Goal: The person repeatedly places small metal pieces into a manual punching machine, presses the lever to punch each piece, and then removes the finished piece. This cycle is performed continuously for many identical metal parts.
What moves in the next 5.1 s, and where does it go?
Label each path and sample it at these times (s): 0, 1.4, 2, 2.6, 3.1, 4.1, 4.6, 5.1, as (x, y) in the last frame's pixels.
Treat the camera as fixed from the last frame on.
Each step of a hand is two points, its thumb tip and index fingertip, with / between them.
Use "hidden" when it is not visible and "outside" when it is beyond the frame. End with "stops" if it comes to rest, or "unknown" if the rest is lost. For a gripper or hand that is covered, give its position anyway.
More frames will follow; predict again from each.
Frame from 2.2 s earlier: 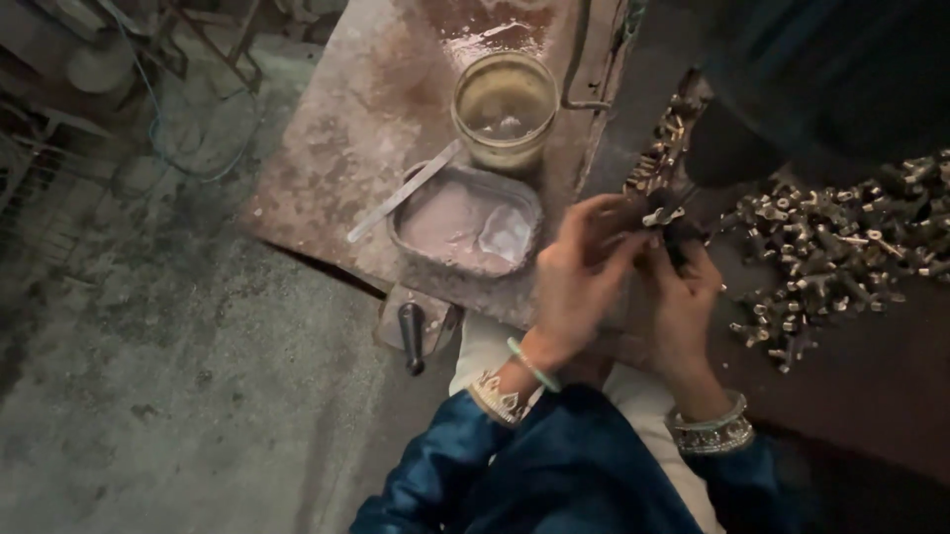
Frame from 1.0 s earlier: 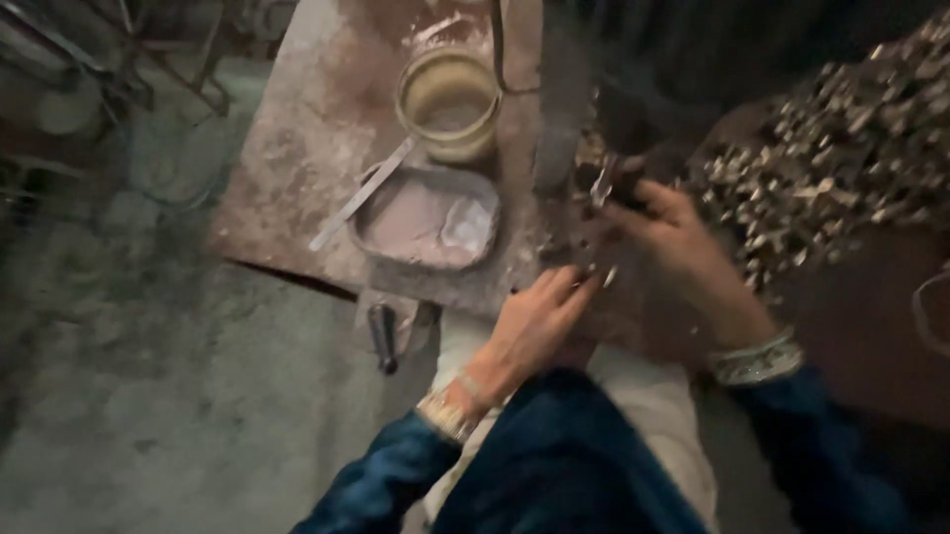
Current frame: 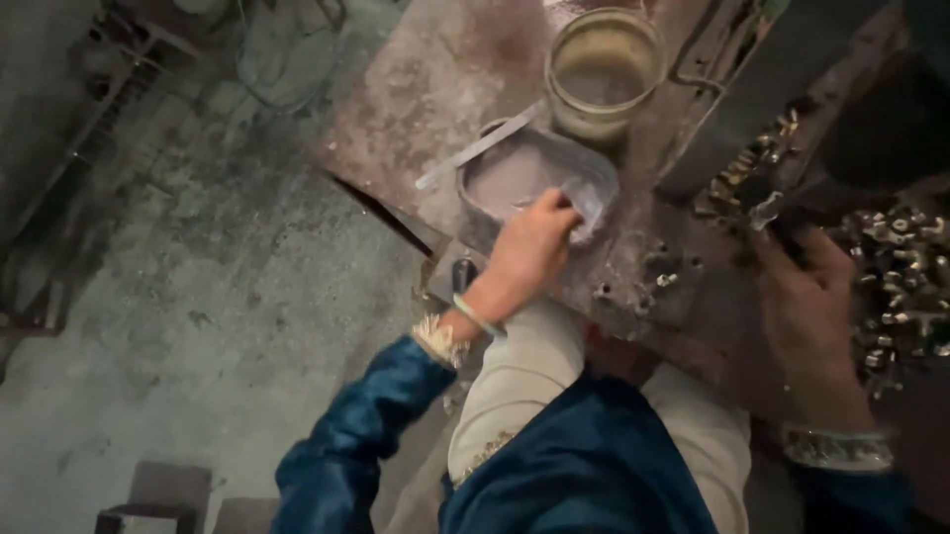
black handheld part holder: (787, 237) (763, 236) (751, 228) (758, 237) (699, 287) (766, 231) (757, 221) (750, 195)
small brass fitting: (766, 211) (751, 210) (734, 205) (741, 213) (680, 270) (594, 54) stops
small brass fitting: (663, 282) (663, 282) (663, 282) hidden hidden (757, 202) (740, 201) (724, 192)
short metal pin: (576, 223) (633, 295) hidden hidden hidden hidden hidden hidden
left hand: (561, 236)/(580, 221) (634, 303)/(624, 289) (631, 276)/(633, 254) (706, 224)/(702, 159) (650, 279)/(657, 256) (714, 218)/(708, 168) (827, 265)/(856, 246) (722, 328)/(754, 303)
right hand: (752, 236)/(758, 230) (740, 229)/(734, 232) (733, 229)/(734, 227) (732, 250)/(731, 240) (698, 281)/(692, 285) (753, 227)/(753, 207) (731, 222)/(721, 210) (732, 215)/(716, 201)

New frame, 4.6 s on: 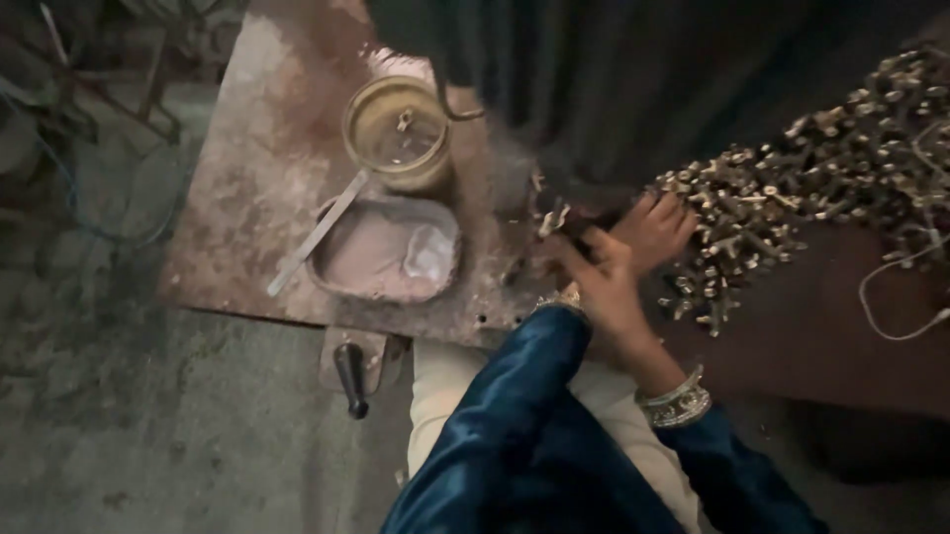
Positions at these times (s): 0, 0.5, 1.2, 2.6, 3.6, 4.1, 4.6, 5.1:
black handheld part holder: (577, 231) (561, 212) (560, 221) (587, 242) (584, 236) (578, 258) (562, 300) (576, 251)
small brass fitting: (554, 221) (536, 220) (542, 207) (564, 225) (560, 222) (541, 268) (465, 221) hidden
small brass fitting: hidden (600, 334) (509, 316) (509, 316) (509, 316) (509, 316) (509, 316) (531, 252)
left hand: (670, 229)/(684, 206) (571, 350)/(584, 320) (589, 318)/(596, 300) (481, 349)/(478, 333) (484, 318)/(471, 288) (496, 313)/(513, 279) (447, 257)/(439, 232) (525, 273)/(518, 244)
right hand: (556, 240)/(548, 230) (553, 235)/(537, 225) (540, 229)/(537, 208) (580, 249)/(596, 240) (572, 244)/(578, 237) (567, 276)/(561, 262) (567, 340)/(570, 315) (555, 263)/(547, 250)

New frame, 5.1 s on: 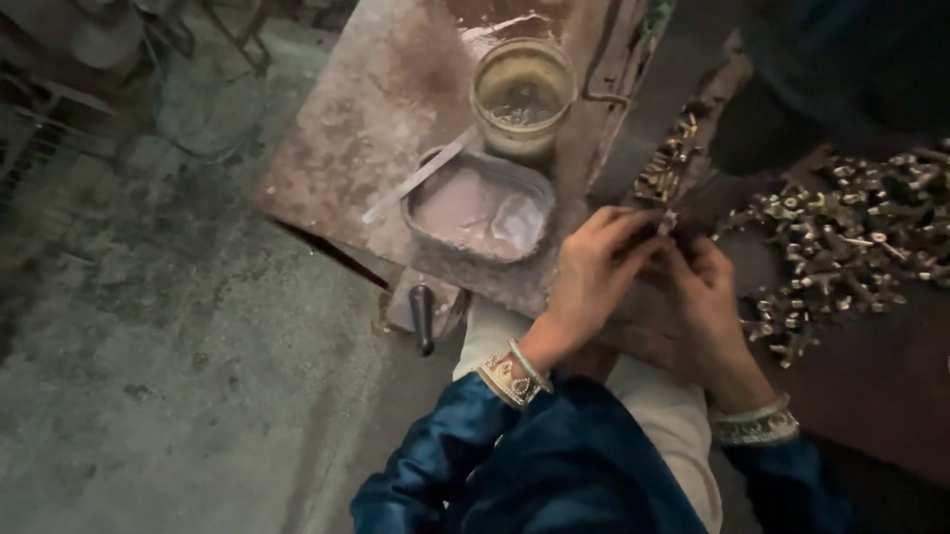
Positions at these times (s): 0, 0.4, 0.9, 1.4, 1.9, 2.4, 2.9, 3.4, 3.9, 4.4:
black handheld part holder: (684, 242) (716, 221) (687, 235) (696, 225) (682, 218) (694, 205) (696, 198) (704, 194) (676, 222) (715, 235)
small brass fitting: (667, 223) (693, 196) (680, 215) (683, 203) (677, 202) (700, 186) (681, 199) (689, 194) (656, 210) (698, 211)
small brass fitting: hidden hidden hidden hidden hidden hidden (715, 357) (624, 254) (610, 289) (610, 289)
short metal pin: hidden hidden hidden hidden hidden hidden hidden (701, 277) (608, 261) (519, 245)
left hand: (653, 242)/(655, 212) (650, 240)/(640, 194) (676, 234)/(676, 200) (623, 262)/(630, 245) (707, 242)/(731, 224) (753, 248)/(739, 235) (658, 355)/(668, 343) (601, 294)/(610, 270) (663, 325)/(659, 312) (520, 247)/(524, 232)
right hand: (661, 249)/(652, 236) (702, 219)/(704, 205) (667, 236)/(666, 212) (682, 223)/(681, 206) (657, 222)/(654, 200) (673, 206)/(674, 182) (676, 220)/(665, 198) (682, 219)/(675, 194) (668, 230)/(677, 220) (694, 235)/(695, 240)

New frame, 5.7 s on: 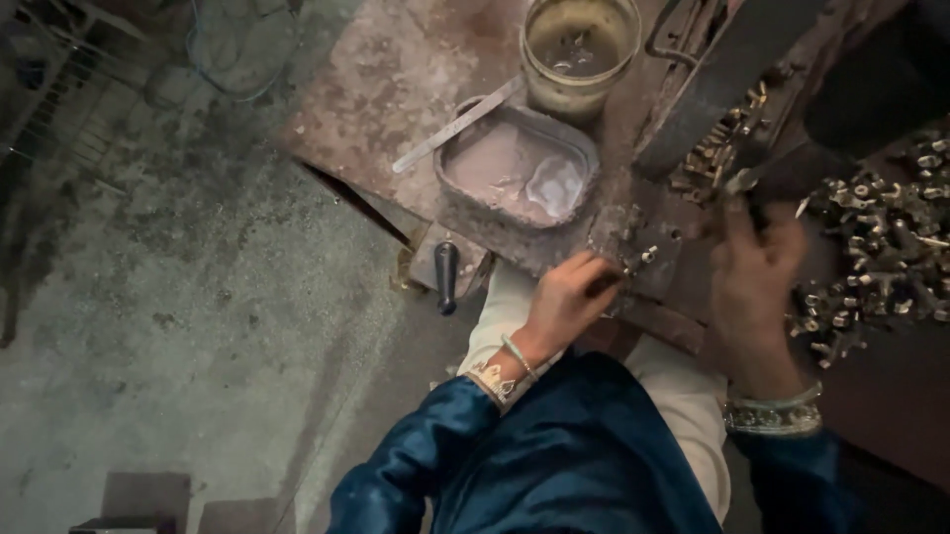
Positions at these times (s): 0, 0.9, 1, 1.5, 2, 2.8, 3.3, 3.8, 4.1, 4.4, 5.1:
black handheld part holder: (757, 208) (744, 206) (748, 202) (708, 259) (660, 243) (744, 199) (741, 193) (748, 162) (763, 161) (766, 170) (760, 208)
small brass fitting: (741, 182) (726, 183) (730, 181) (681, 240) hidden hidden hidden hidden hidden hidden hidden
small brass fitting: (646, 257) (646, 257) (646, 257) (646, 257) (679, 226) (739, 172) (738, 168) (733, 155) (750, 152) (757, 160) (762, 173)
small brass fitting: hidden hidden hidden hidden hidden hidden hidden (753, 312) (687, 216) (659, 220) (651, 255)
short metal pin: hidden hidden hidden hidden hidden hidden hidden hidden hidden (705, 273) (556, 200)
left hand: (618, 288)/(615, 275) (623, 231)/(615, 197) (667, 211)/(661, 153) (648, 226)/(652, 211) (611, 198)/(613, 172) (717, 191)/(693, 139) (728, 283)/(727, 268) (707, 316)/(715, 306) (680, 290)/(722, 260) (642, 270)/(658, 239) (549, 214)/(563, 195)
right hand: (731, 206)/(735, 200) (719, 208)/(718, 207) (730, 201)/(726, 204) (681, 282)/(676, 284) (660, 268)/(658, 248) (723, 196)/(720, 173) (718, 192)/(713, 170) (726, 185)/(713, 166) (732, 188)/(718, 168) (735, 190)/(723, 165) (743, 205)/(743, 218)

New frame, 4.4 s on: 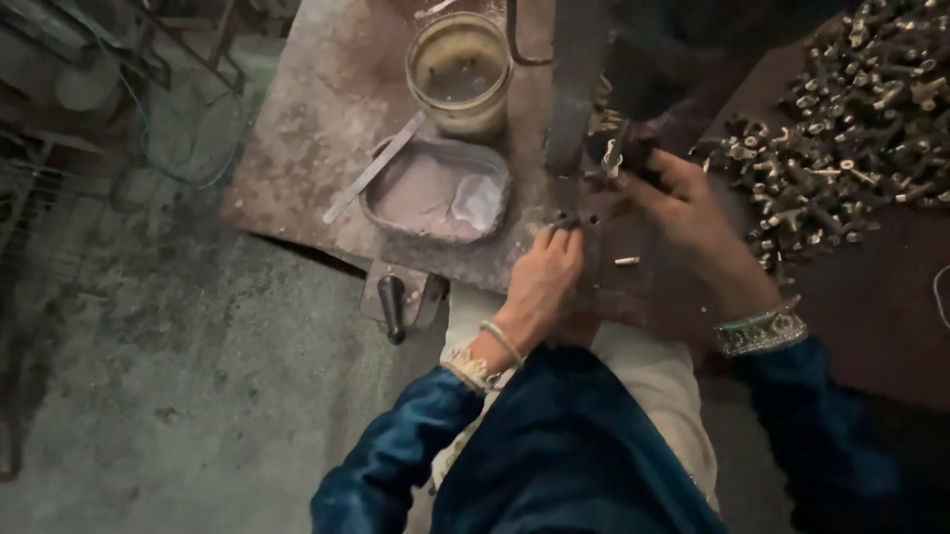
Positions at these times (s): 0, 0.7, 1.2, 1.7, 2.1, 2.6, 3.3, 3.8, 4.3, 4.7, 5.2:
black handheld part holder: (638, 159) (647, 192) (658, 194) (639, 192) (641, 190) (634, 184) (644, 227) (590, 293) (620, 225) (634, 202) (619, 198)
small brass fitting: (613, 154) (626, 163) (629, 168) (605, 173) (610, 175) (606, 162) (562, 245) (537, 293) hidden hidden hidden
small brass fitting: (564, 223) (557, 255) (557, 255) (557, 255) (557, 255) (557, 255) (557, 255) (557, 255) (578, 223) (603, 179) (590, 176)
short metal pin: (626, 261) (468, 225) (482, 216) (530, 272) (547, 275) (547, 270) hidden hidden hidden hidden hidden
left hand: (570, 270)/(578, 239) (468, 238)/(475, 218) (474, 219)/(480, 205) (519, 287)/(516, 273) (551, 281)/(536, 257) (535, 234)/(528, 212) (567, 232)/(594, 191) (526, 294)/(529, 276) (570, 245)/(568, 216) (579, 209)/(566, 171) (566, 214)/(545, 170)
right hand: (617, 182)/(604, 162) (632, 193)/(636, 204) (642, 199)/(652, 202) (624, 193)/(624, 189) (624, 190)/(634, 195) (619, 197)/(616, 193) (627, 219)/(620, 214) (583, 323)/(587, 304) (605, 245)/(611, 232) (616, 199)/(613, 179) (601, 200)/(596, 191)

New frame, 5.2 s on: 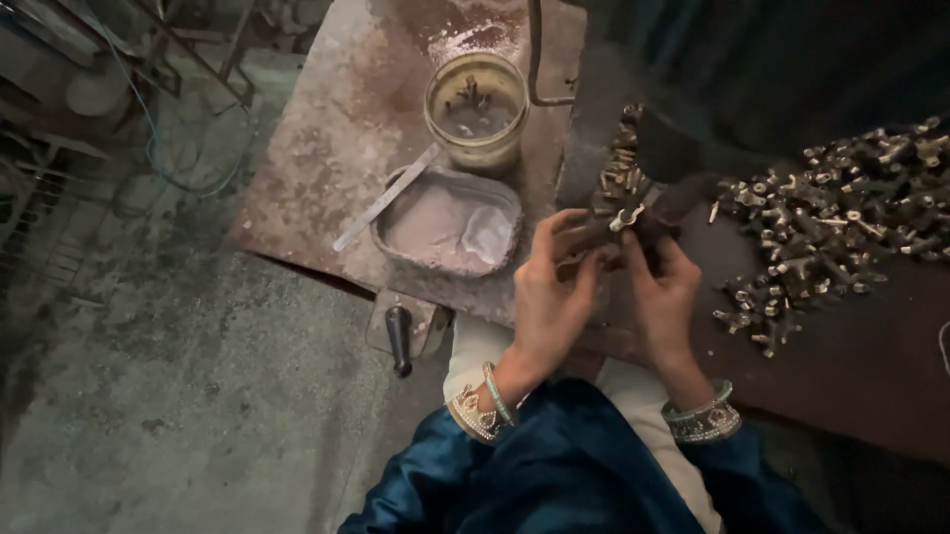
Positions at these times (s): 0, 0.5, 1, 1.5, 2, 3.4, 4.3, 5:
black handheld part holder: (647, 236) (646, 227) (643, 220) (664, 198) (664, 205) (668, 236) (738, 326) (636, 281)
small brass fitting: (626, 217) (635, 202) (630, 203) (639, 196) (639, 200) (645, 218) hidden hidden
small brass fitting: hidden hidden hidden (593, 261) (585, 294) (585, 294) (585, 294) (603, 274)
short metal pin: hidden hidden hidden (632, 295) hidden (543, 302) hidden hidden
left hand: (598, 251)/(580, 206) (623, 320)/(626, 295) (680, 293)/(615, 239) (600, 324)/(623, 300) (645, 304)/(642, 289) (524, 305)/(530, 290) (572, 300)/(568, 283) (600, 293)/(602, 274)
right hand: (629, 236)/(624, 226) (629, 227)/(625, 221) (628, 227)/(629, 209) (644, 224)/(632, 206) (640, 221)/(632, 207) (655, 239)/(664, 231) (714, 334)/(727, 308) (630, 293)/(625, 273)

